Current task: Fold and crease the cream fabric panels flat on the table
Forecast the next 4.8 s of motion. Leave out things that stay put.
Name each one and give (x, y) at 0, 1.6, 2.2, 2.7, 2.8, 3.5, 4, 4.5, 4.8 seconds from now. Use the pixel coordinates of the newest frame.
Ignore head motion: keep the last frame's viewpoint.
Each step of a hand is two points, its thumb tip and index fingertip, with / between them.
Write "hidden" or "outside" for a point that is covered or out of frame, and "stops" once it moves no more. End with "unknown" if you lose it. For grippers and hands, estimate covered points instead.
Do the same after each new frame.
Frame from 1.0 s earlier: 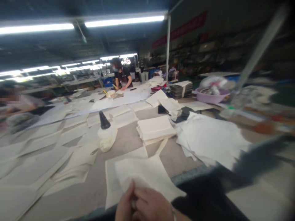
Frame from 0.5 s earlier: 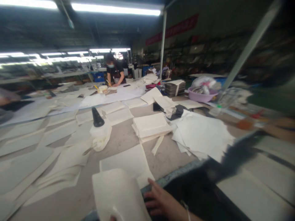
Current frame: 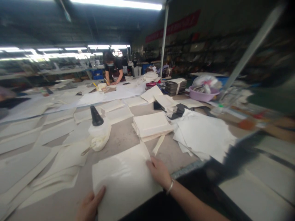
glossy cream fabric panel: (125, 183) (125, 176) (124, 177) (124, 176) (124, 176) (125, 174) (125, 175) (123, 180) (113, 189)
left hand: (105, 185)/(107, 188) (100, 178)/(100, 187) (98, 176)/(100, 184) (101, 176)/(100, 183) (100, 176)/(100, 182) (100, 178)/(99, 182) (102, 175)/(99, 178) (96, 175)/(99, 182) (68, 194)/(80, 184)
right hand: (147, 161)/(147, 165) (142, 157)/(145, 163) (145, 154)/(146, 157) (144, 155)/(145, 156) (144, 154)/(145, 155) (141, 153)/(144, 153) (140, 157)/(145, 156) (141, 157)/(143, 157) (136, 159)/(140, 157)

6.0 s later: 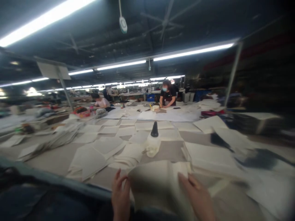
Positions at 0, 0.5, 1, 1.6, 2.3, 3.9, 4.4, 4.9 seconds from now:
glossy cream fabric panel: (156, 187) (174, 181) (170, 182) (172, 185) (173, 189) (180, 180) (185, 184) (174, 194)
cream fabric panel with border: (181, 168) (162, 159) (161, 155) (164, 156) (167, 158) (177, 163) (181, 166) (171, 170)
left hand: (131, 178)/(130, 178) (148, 185)/(151, 185) (140, 168)/(142, 172) (140, 167)/(141, 168) (143, 167)/(144, 169) unknown
right hand: (181, 174)/(181, 181) (188, 171)/(188, 176) (196, 169)/(194, 171) (197, 169)/(194, 171) (200, 171)/(194, 169) (203, 173)/(194, 173) (204, 176)/(203, 183) (210, 183)/(206, 185)

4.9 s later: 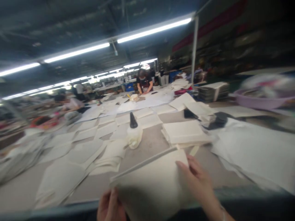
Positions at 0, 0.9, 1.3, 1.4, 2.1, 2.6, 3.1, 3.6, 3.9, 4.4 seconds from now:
glossy cream fabric panel: (150, 186) (156, 198) (159, 198) (155, 195) (158, 189) (173, 220) outside outside outside outside
cream fabric panel with border: (145, 162) hidden hidden hidden (160, 164) hidden hidden hidden hidden hidden
right hand: (179, 163)/(177, 164) (179, 166)/(181, 166) (181, 170)/(183, 171) (179, 168)/(179, 169) (169, 176)/(173, 184) (184, 200)/(180, 203) (184, 214)/outside (180, 218)/outside outside outside

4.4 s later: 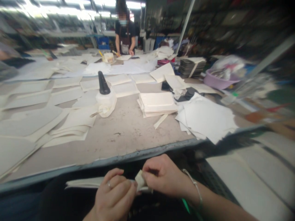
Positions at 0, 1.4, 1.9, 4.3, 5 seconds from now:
glossy cream fabric panel: (137, 184) (124, 190) (132, 189) (134, 192) (131, 167)
left hand: (133, 190)/(138, 189) (133, 193)/(138, 182) (130, 188)/(134, 190) (131, 170)/(135, 166) (131, 150)/(131, 153)
right hand: (146, 174)/(145, 180) (149, 189)/(144, 194) (144, 194)/(136, 190) (134, 194)/(137, 195) (138, 148)/(138, 149)

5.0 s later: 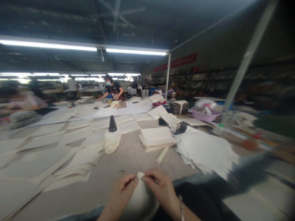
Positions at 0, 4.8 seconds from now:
glossy cream fabric panel: (140, 200) (106, 182)
left hand: (139, 178)/(139, 185) (103, 172)/(102, 176)

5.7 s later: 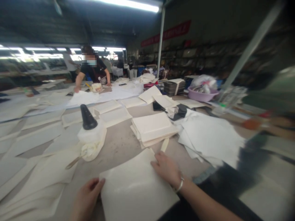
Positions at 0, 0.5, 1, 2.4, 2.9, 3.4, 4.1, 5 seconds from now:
glossy cream fabric panel: (136, 189) (132, 168) (126, 174) (116, 176) (116, 174) (116, 177) (116, 184) (119, 190)
right hand: (155, 161)/(155, 162) (154, 159)/(154, 161) (150, 153)/(149, 154) (150, 157)/(148, 160) (146, 148)/(145, 151) (147, 149)/(147, 152) (146, 153)/(145, 152) (146, 155)/(146, 151)

